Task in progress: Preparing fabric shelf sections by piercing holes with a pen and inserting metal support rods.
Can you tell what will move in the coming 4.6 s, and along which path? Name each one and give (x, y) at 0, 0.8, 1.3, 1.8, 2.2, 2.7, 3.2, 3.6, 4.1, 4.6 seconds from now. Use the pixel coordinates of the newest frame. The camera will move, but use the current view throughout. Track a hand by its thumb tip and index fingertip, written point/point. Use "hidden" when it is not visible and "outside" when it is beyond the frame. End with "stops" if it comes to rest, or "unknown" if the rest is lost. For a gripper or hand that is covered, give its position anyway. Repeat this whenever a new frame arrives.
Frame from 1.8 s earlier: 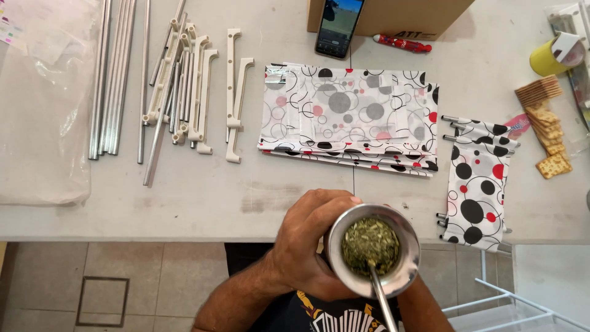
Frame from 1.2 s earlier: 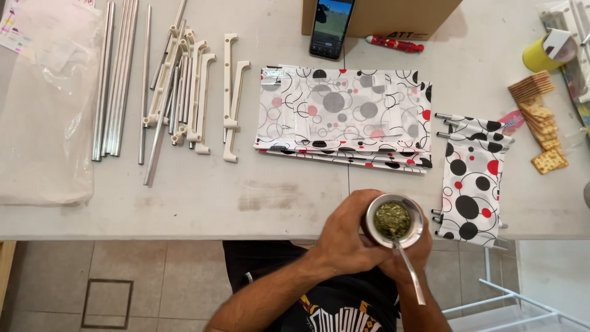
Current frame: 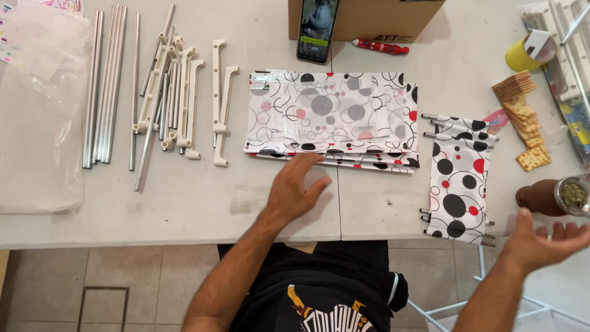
short metal rod: hidden hidden hidden hidden hidden hidden hidden hidden (274, 160) (391, 199)
short metal rod: hidden hidden hidden hidden hidden hidden hidden hidden (277, 162) (398, 196)
left hand: (328, 179)/(322, 157) (323, 156)/(322, 144) (269, 123)/(257, 110) (274, 137)/(271, 127) (302, 136)/(304, 133) (162, 120)/(158, 114) (171, 106)/(169, 100) (171, 107)/(164, 111) (268, 180)/(269, 164) (337, 163)/(340, 156)
right hand: (525, 208)/(586, 224) (344, 206)/(351, 206) (351, 208)/(353, 211) (347, 207)/(349, 212) (348, 207)/(350, 210) (352, 206)/(355, 212) (348, 209)/(349, 212) (344, 208)/(348, 210) (343, 208)/(350, 202) (400, 190)/(378, 192)

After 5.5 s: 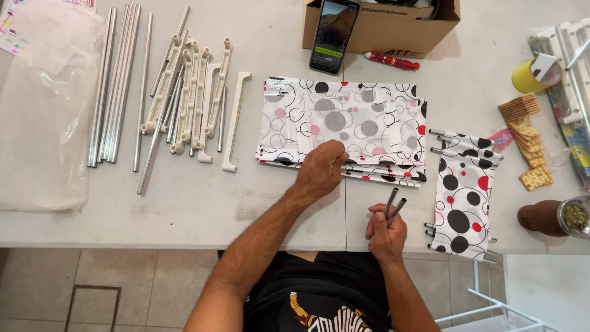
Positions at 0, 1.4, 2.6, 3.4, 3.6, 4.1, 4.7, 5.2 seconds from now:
small circle-patterned fabric piece: (337, 124) (341, 123) (339, 150) (318, 219) (323, 223) (317, 230) (315, 220) (311, 223)
short metal rod: (387, 208) (387, 207) (388, 205) (364, 216) (375, 215) (343, 201) (374, 183) (364, 189)
short metal rod: (394, 215) (393, 214) (394, 210) (370, 214) (381, 211) (353, 209) (384, 185) (377, 199)
left hand: (345, 150)/(341, 162) (360, 158)/(363, 148) (344, 166)/(348, 159) (297, 230)/(299, 203) (287, 219)/(295, 185) (319, 186)/(326, 162) (329, 178)/(329, 167) (324, 193)/(331, 169)
right hand: (380, 211)/(369, 212) (379, 211)/(369, 210) (377, 208)/(372, 206) (352, 229)/(346, 210) (359, 229)/(362, 224) (335, 214)/(333, 205) (375, 190)/(370, 186) (362, 197)/(361, 194)

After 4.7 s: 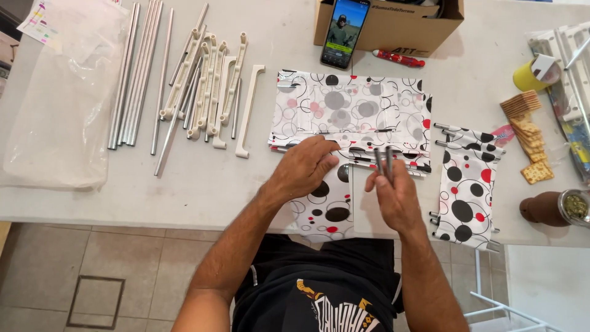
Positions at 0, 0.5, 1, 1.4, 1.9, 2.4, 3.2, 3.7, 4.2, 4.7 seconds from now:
small circle-patterned fabric piece: (324, 200) (321, 200) (318, 202) (318, 202) (317, 203) (319, 208) (320, 209) (324, 207) (320, 162) (320, 162)
short metal rod: (380, 169) (371, 172) (367, 177) (371, 180) (371, 179) (365, 179) (363, 172) (368, 159) (322, 117) (322, 117)
short metal rod: (390, 169) (384, 178) (385, 184) (394, 185) (388, 187) (378, 184) (378, 174) (388, 167) (392, 181) (379, 182)
left hand: (339, 158)/(338, 150) (335, 170)/(341, 150) (333, 168)/(349, 161) (330, 167)/(349, 163) (331, 170)/(351, 165) (353, 179)/(347, 172) (359, 173)/(355, 172) (355, 159)/(364, 158) (339, 171)/(346, 167) (342, 221)/(340, 205)
right hand: (381, 173)/(377, 171) (370, 177)/(369, 175) (373, 184)/(370, 176) (381, 187)/(377, 178) (379, 186)/(377, 177) (376, 187)/(374, 179) (370, 181)/(370, 173) (372, 169)/(377, 160) (379, 184)/(382, 177) (367, 187)/(369, 180)

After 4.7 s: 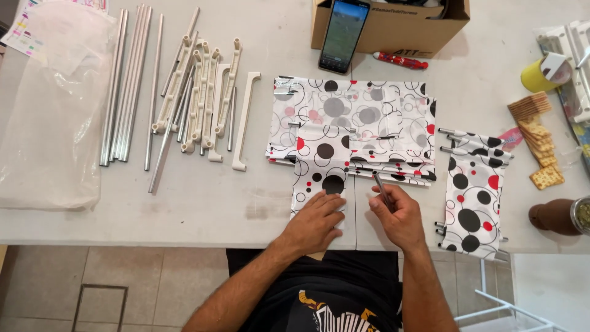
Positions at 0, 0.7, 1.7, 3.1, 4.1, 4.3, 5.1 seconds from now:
short metal rod: (383, 193) (350, 220) (367, 215) (373, 194) (357, 217) (354, 221) (357, 207)
left hand: (346, 232)/(344, 216) (340, 222)/(340, 216) (341, 217)/(338, 214) (342, 217)/(343, 204) (338, 206)/(335, 195) stops
right hand: (371, 198)/(373, 190) (342, 231)/(342, 216) (340, 235)/(346, 212) (345, 207)/(356, 197) (344, 213)/(343, 198) (342, 214)/(343, 200) (343, 201)/(343, 198)

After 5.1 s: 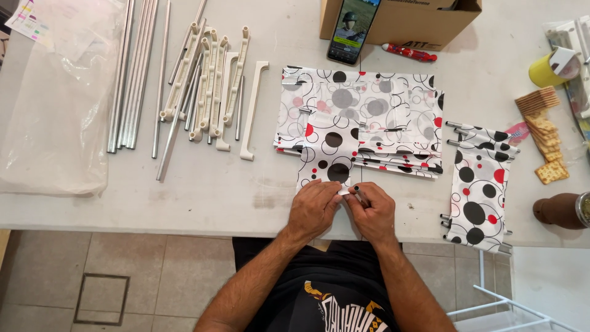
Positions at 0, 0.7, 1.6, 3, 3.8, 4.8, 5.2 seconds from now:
small circle-patterned fabric piece: (329, 160) (330, 157) (331, 157) (330, 158) (330, 159) (344, 170) (373, 180)
short metal rod: (332, 117) (332, 117) (332, 117) (332, 117) (332, 117) (332, 117) (370, 126)
short metal rod: (362, 198) (367, 196) (366, 199) (370, 202) (355, 203) (362, 211) (378, 227)
left hand: (342, 196)/(342, 187) (340, 193)/(341, 187) (339, 192)/(340, 187) (336, 195)/(338, 191) (345, 201)/(344, 197) (356, 190)/(362, 175) (332, 131)/(336, 125)
right hand: (348, 192)/(349, 190) (349, 192)/(351, 189) (347, 193)/(350, 190) (375, 203)/(370, 202) (365, 202)/(358, 193) (364, 209)/(370, 203) (390, 222)/(399, 217)

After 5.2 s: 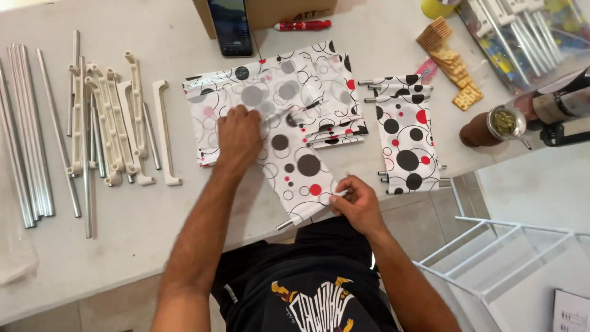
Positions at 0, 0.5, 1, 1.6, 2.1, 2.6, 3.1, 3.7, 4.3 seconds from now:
small circle-patterned fabric piece: (297, 166) (414, 136) (409, 130) (401, 129) stops
short metal rod: (275, 116) (413, 82) (396, 81) stops
short metal rod: (313, 210) (419, 181) (411, 175) (405, 172) stops
short metal rod: (151, 136) (151, 136) (151, 136) (151, 136) (149, 130) (244, 155) (235, 168) (236, 169) (249, 164)
short metal rod: hidden hidden hidden hidden hidden hidden hidden (100, 149) (190, 193)
left hand: (252, 129)/(254, 122) (388, 87)/(398, 89) (325, 136)/(335, 122) (287, 157)/(275, 130) (159, 148)/(158, 144) (237, 179)/(230, 164) (100, 206)/(89, 203) (98, 159)/(102, 162) (180, 183)/(184, 181)
right hand: (331, 198)/(338, 191) (440, 176)/(445, 173) (394, 186)/(403, 175) (314, 180)/(318, 176) (287, 194)/(290, 189) (248, 170)/(245, 167) (229, 172)/(233, 186) (230, 174)/(235, 185) (246, 168)/(242, 168)

